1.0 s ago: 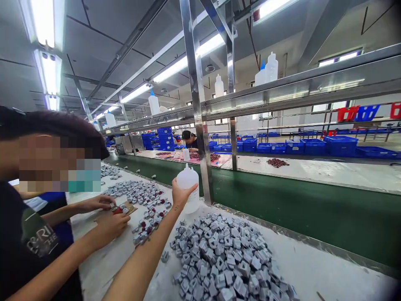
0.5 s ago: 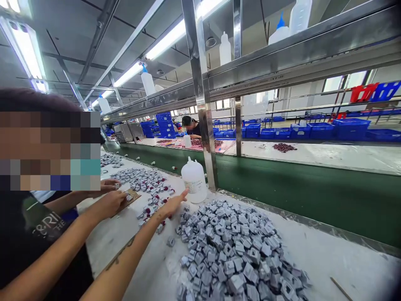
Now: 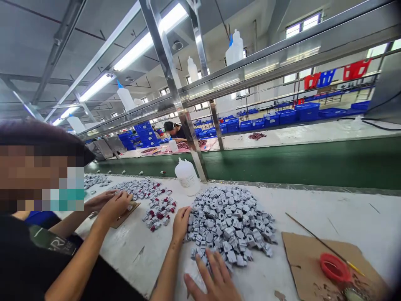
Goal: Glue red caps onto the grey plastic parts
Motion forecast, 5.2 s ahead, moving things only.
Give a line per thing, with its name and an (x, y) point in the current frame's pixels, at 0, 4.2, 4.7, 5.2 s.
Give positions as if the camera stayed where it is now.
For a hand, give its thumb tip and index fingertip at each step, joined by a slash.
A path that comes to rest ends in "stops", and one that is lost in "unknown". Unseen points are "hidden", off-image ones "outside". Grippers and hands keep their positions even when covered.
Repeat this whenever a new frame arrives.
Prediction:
dark red cap: hidden hidden (368, 297) outside
right hand: (190, 300)/(185, 277) outside/(344, 287) outside/(368, 290) outside

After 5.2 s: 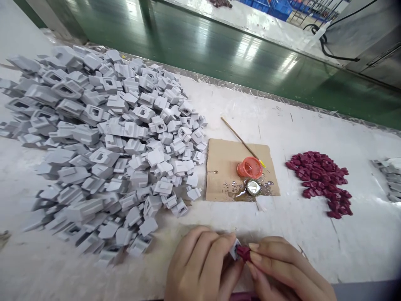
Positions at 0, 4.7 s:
grey plastic part: (234, 249) (151, 51)
dark red cap: (244, 252) (158, 54)
right hand: (248, 274)/(248, 261) (251, 251)/(248, 250)

